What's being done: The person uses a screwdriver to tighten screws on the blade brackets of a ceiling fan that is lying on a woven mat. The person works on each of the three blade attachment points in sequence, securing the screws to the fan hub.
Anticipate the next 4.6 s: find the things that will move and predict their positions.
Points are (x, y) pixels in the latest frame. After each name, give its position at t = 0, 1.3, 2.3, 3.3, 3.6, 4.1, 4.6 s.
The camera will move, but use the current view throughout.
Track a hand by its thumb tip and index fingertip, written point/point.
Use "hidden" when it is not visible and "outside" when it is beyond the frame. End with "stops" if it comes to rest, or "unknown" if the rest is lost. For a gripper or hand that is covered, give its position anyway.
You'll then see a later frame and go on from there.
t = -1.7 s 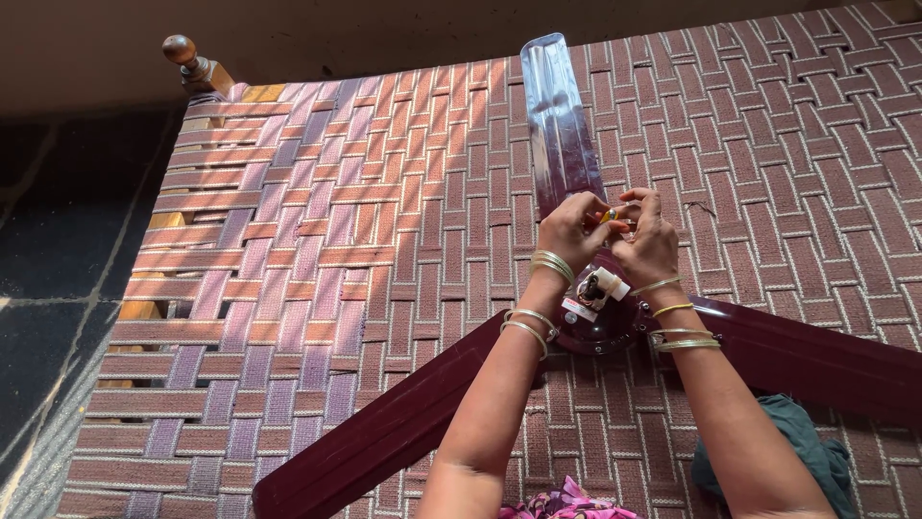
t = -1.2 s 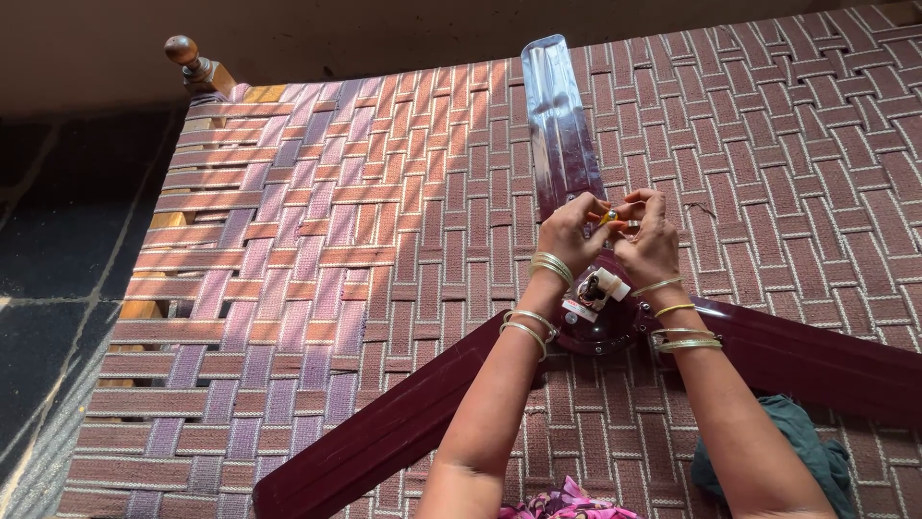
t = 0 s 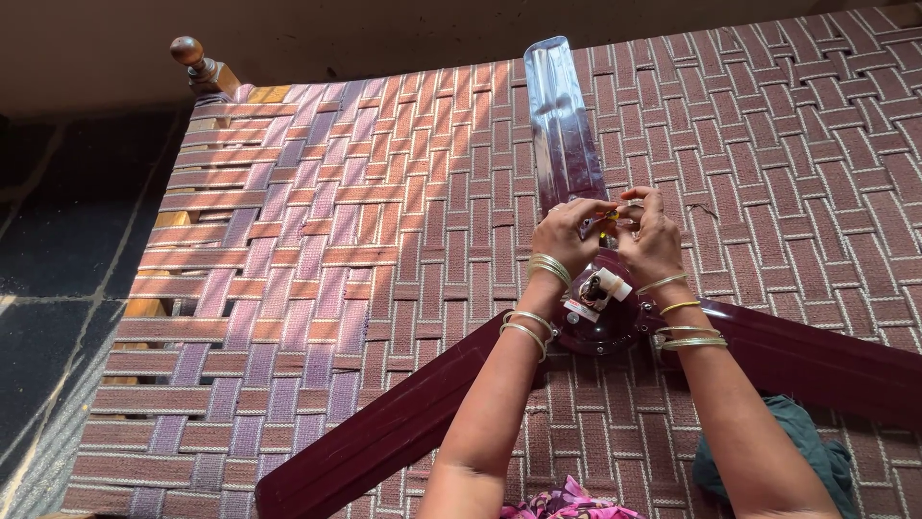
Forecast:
yellow-handled screwdriver: (605, 223) (601, 219) (606, 218) (602, 222) (601, 222) (525, 265) (506, 307)
left hand: (605, 221)/(612, 208) (607, 219)/(602, 201) (609, 222)/(614, 199) (611, 222)/(609, 210) (610, 224)/(604, 209) (498, 237)/(508, 226) (477, 281)/(486, 276)
right hand: (622, 225)/(627, 196) (624, 233)/(625, 199) (621, 222)/(630, 194) (618, 229)/(631, 195) (620, 232)/(630, 196) (605, 248)/(598, 241) (611, 235)/(607, 233)

